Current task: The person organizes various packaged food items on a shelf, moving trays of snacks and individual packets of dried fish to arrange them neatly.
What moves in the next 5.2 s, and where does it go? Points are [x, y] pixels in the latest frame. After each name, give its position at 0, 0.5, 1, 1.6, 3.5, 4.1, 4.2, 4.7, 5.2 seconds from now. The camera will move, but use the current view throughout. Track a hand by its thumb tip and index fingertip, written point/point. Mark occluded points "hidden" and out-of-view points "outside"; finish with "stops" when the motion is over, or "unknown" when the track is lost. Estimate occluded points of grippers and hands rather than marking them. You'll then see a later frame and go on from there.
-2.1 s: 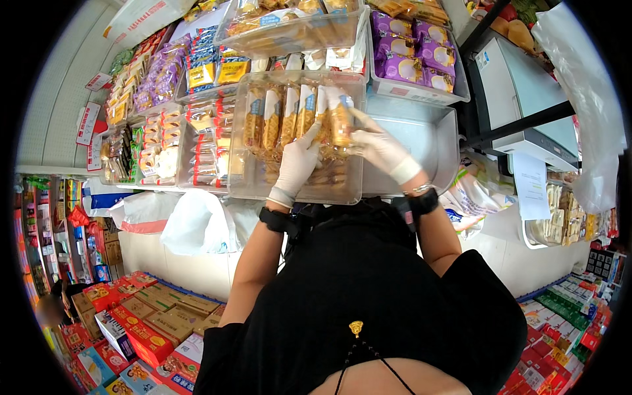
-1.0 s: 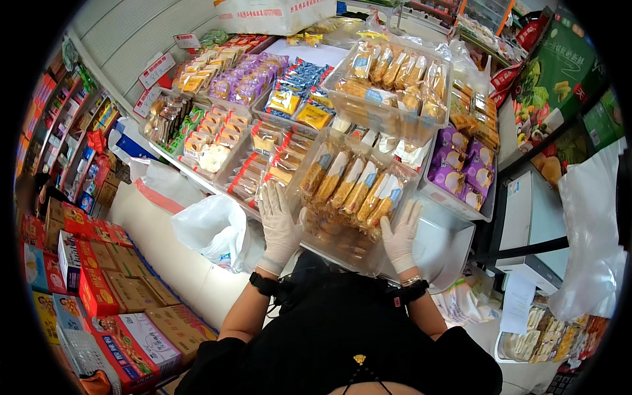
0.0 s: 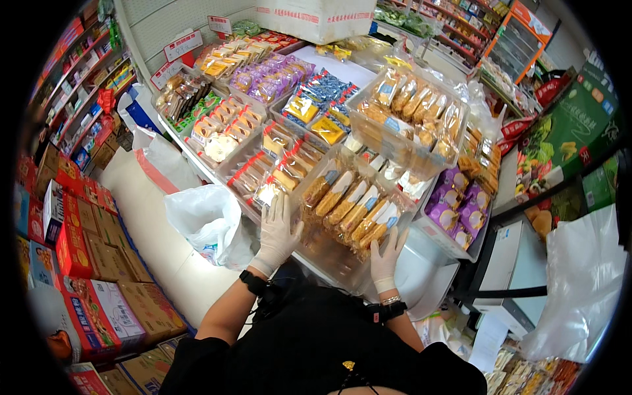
clear tray full of wrapped pastries: [409, 117] [409, 117] [409, 117] [409, 117] [382, 48] [364, 55] [366, 68] stops
left hand: [300, 223]/[284, 196] [285, 235]/[269, 209] [243, 249]/[240, 245] [226, 281]/[222, 282] [338, 69]/[342, 65] [328, 68]/[333, 67] [328, 68]/[332, 70] [324, 75]/[332, 83] [289, 203]/[292, 208]
right hand: [374, 243]/[396, 227] [379, 245]/[403, 231] [386, 244]/[400, 238] [453, 217]/[459, 209] [430, 94]/[433, 95] [385, 90]/[386, 94] [383, 93]/[383, 100] [393, 108]/[393, 119] [381, 257]/[406, 260]

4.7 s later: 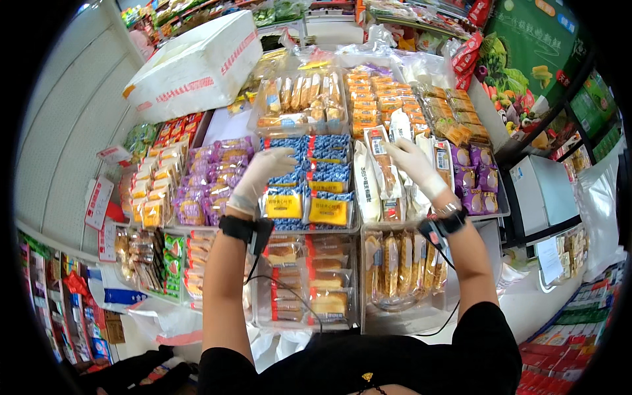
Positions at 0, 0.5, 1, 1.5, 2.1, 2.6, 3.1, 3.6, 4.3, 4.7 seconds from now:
clear tray of six long snack packets: [405, 276] [405, 276] [405, 277] [405, 277] [356, 286] [270, 260] [302, 284] stops
left hand: [284, 154]/[296, 154] [360, 308]/[358, 303] [369, 326]/[359, 322] [360, 314]/[354, 312] [290, 332]/[294, 322] [233, 322]/[234, 315] [271, 333]/[268, 340] [291, 296]/[269, 278] [274, 310]/[242, 295] [273, 336]/[270, 342]
right hand: [388, 147]/[391, 155] [446, 274]/[466, 260] [453, 276]/[459, 271] [458, 276]/[460, 278] [436, 284]/[442, 286] [351, 241]/[362, 243] [366, 275]/[374, 276] [365, 283]/[349, 267] [365, 281]/[379, 250] [358, 282]/[364, 255]

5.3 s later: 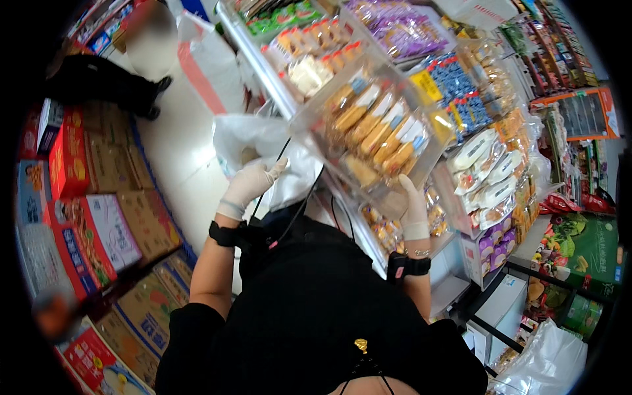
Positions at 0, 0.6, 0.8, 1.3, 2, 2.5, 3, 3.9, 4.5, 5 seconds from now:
clear tray of six long snack packets: [373, 133] [372, 137] [373, 135] [374, 131] [396, 10] outside outside [465, 34] stops
white-edged dried fish packet 2: [496, 215] [496, 215] [496, 215] [496, 215] [496, 215] [496, 215] [496, 215] [496, 215] [496, 215] [497, 186]
left hand: [288, 167]/[264, 169] [313, 233]/[326, 234] [317, 284]/[317, 258] [313, 255]/[297, 224] [351, 19]/[356, 27] [411, 3]/outside outside [437, 213]/[418, 230] [477, 243]/[485, 207] [483, 193]/[490, 171]
right hand: [403, 177]/[406, 167] [405, 194]/[397, 184] [403, 191]/[395, 183] [404, 197]/[394, 186] [426, 85]/[410, 70] [445, 19]/[438, 27] [443, 20]/[436, 26] [466, 295]/[453, 300] [418, 289]/[425, 284] [417, 290]/[415, 290]

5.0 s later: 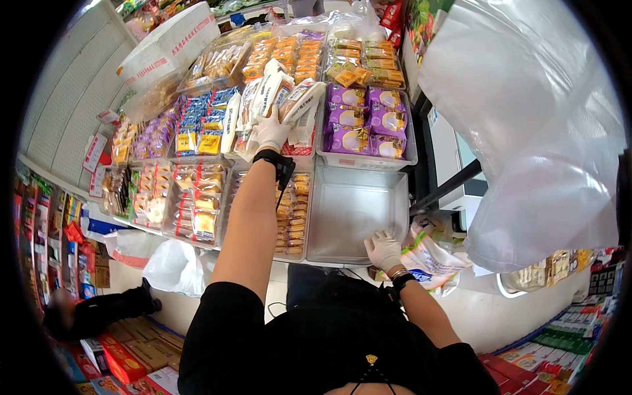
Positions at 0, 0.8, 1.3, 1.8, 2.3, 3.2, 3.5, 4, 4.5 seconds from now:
white-edged dried fish packet 1: [304, 103] [341, 175] [333, 214] [323, 213] [329, 201] [323, 211] stops
white-edged dried fish packet 2: [293, 102] [343, 209] [356, 233] [342, 206] [348, 205] [354, 209] [357, 209] [342, 214] [339, 219]
left hand: [291, 122]/[275, 105] [319, 206]/[322, 207] [334, 250]/[329, 247] [324, 254]/[315, 232] [325, 257]/[316, 233] unknown
right hand: [367, 241]/[374, 240] [365, 240]/[373, 245] [357, 236]/[366, 240] [333, 214]/[342, 198] [337, 216]/[339, 206] [333, 221]/[339, 209] [357, 219]/[366, 205] [341, 198]/[345, 187] [296, 135]/[303, 109]

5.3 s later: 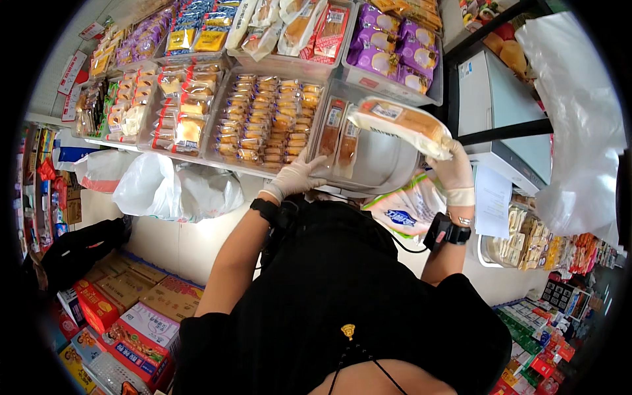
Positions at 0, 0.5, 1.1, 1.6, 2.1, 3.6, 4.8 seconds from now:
white-edged dried fish packet 2: [349, 143] [349, 143] [349, 143] [350, 135] [347, 139] [346, 152] [359, 154]
white-edged dried fish packet 3: [402, 125] [377, 144] [368, 142] [372, 132] [368, 137] [378, 127] [378, 127]
left hand: [323, 183]/[324, 156] [322, 182]/[323, 156] [323, 184]/[323, 159] [323, 185]/[323, 160] [323, 185]/[323, 160] [327, 140]/[325, 131] [349, 135]/[348, 137]
right hand: [445, 138]/[433, 128] [373, 154]/[369, 155] [362, 138]/[369, 130] [348, 130]/[347, 128] [362, 133]/[373, 125] [359, 121]/[364, 124] [368, 137]/[370, 140]

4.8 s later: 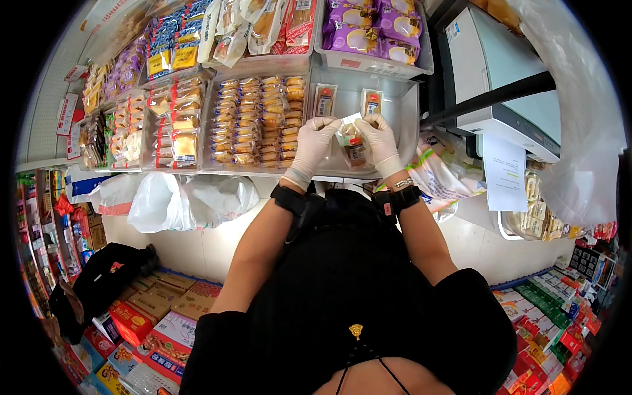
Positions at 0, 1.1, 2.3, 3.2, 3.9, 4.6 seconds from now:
white-edged dried fish packet 2: [351, 140] [345, 132] [345, 118] stops
white-edged dried fish packet 3: [371, 109] [371, 109] [374, 123] [340, 108] [360, 146] [367, 124]
left hand: [337, 122]/[337, 124] [330, 138]/[330, 135] [355, 162]/[356, 161] [329, 159]/[329, 125] [358, 167]/[360, 154] [320, 154]/[312, 143]
right hand: [358, 121]/[361, 123] [352, 105]/[357, 108] [361, 126]/[389, 114] [402, 63]/[386, 54] [364, 126]/[359, 127] [365, 115]/[369, 116]

